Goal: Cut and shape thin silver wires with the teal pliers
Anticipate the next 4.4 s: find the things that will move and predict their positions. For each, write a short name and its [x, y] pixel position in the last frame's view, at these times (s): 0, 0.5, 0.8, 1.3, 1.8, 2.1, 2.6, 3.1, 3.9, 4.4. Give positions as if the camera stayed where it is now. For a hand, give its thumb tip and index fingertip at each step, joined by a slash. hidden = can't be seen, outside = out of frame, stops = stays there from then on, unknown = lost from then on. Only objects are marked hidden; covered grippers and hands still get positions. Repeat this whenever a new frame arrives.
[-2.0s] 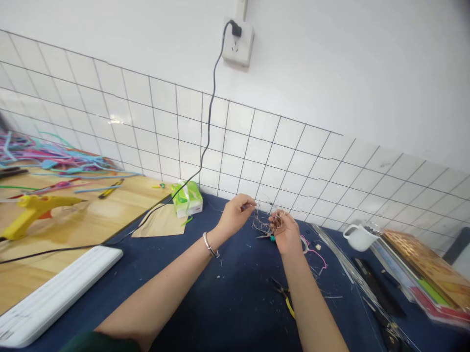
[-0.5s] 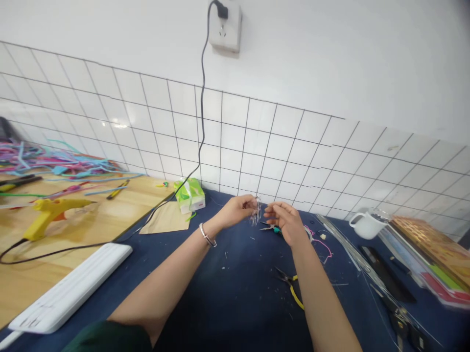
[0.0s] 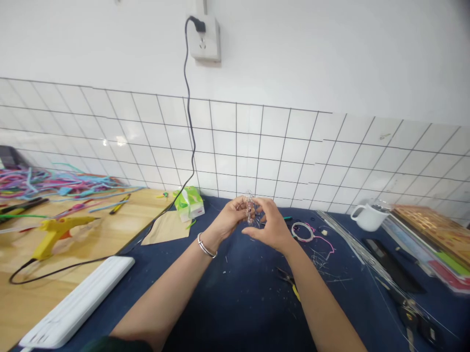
left hand: [255, 210]/[251, 207] [252, 210]/[248, 205] [251, 213]/[247, 210] [252, 218]/[248, 214] [250, 219]/[248, 215] [251, 219]/[248, 216] [253, 213]/[250, 208] [252, 214]/[250, 207] [244, 210]/[248, 211] [254, 199]/[256, 200]
right hand: [247, 232]/[253, 199] [254, 220]/[252, 208] [254, 216]/[257, 199] [252, 220]/[257, 208] [253, 222]/[256, 202] [253, 222]/[254, 203] [257, 216]/[259, 203] [265, 215]/[262, 208] [271, 240]/[269, 232] [301, 304]/[294, 297]

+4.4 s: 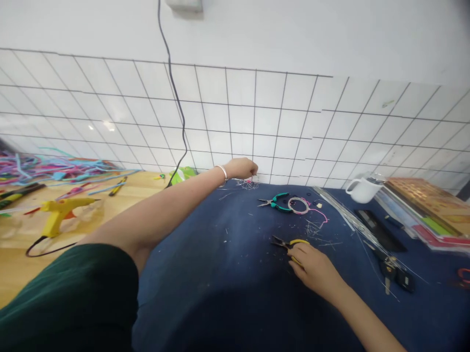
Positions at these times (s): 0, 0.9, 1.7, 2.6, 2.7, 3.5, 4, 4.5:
silver wire ornament: [248, 183] [272, 187] [272, 187] [272, 187] [272, 187] [283, 180] [266, 190] [256, 190]
left hand: [250, 174]/[253, 176] [255, 193]/[255, 191] [267, 188]/[267, 184] [272, 226]/[268, 228] [272, 226]/[268, 228] [270, 226]/[265, 229] [254, 195]/[255, 195] [253, 192]/[254, 189]
right hand: [295, 262]/[288, 257] [299, 263]/[295, 265] [300, 261]/[295, 263] [287, 207]/[285, 208] [277, 194]/[277, 194] [281, 173]/[279, 173] [273, 186]/[272, 186] [258, 195]/[258, 195]

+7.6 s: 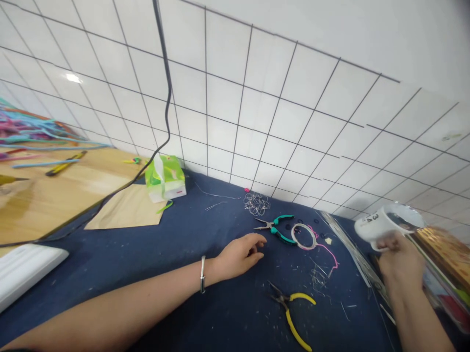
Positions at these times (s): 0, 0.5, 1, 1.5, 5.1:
white mug: hidden [287, 319] outside outside hidden
shiny round mug lid: hidden [310, 305] outside [218, 293] [237, 297]
left hand: [261, 255]/[267, 244] outside/[279, 280] outside/[266, 334] [209, 279]/[218, 237] [240, 302]/[243, 266]

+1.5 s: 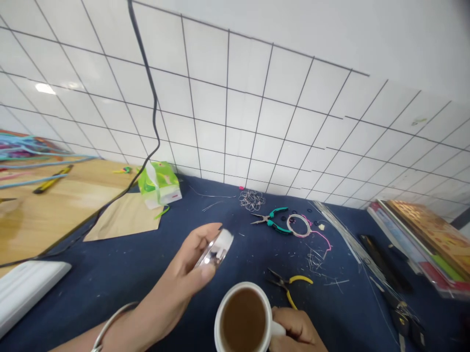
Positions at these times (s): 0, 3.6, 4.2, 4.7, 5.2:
white mug: [244, 319] hidden hidden [261, 292] [238, 276]
shiny round mug lid: [215, 252] [236, 274] [237, 275] [197, 245] [215, 289]
left hand: [212, 265]/[217, 230] [242, 284]/[242, 255] [242, 285]/[241, 255] [194, 265]/[204, 222] [236, 320]/[234, 248]

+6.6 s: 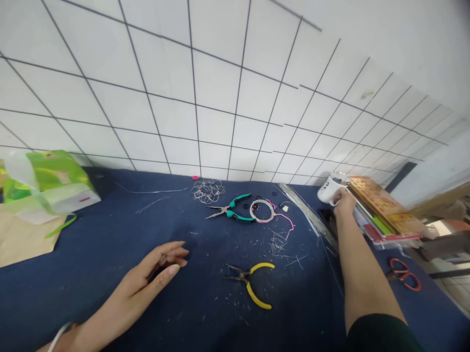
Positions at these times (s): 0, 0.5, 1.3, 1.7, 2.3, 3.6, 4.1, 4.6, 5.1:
white mug: [321, 190] [332, 193] stops
shiny round mug lid: [329, 175] [341, 182] stops
pile of short wire offcuts: [280, 243] [280, 243] [280, 243] [272, 258] [267, 259] [291, 259] stops
left hand: [176, 265]/[183, 244] [176, 270]/[184, 247] [176, 272]/[185, 249] [175, 273]/[184, 250] [177, 273]/[185, 250] [172, 272]/[183, 261] [174, 274]/[185, 260] [177, 276]/[186, 258] [179, 275]/[186, 260]

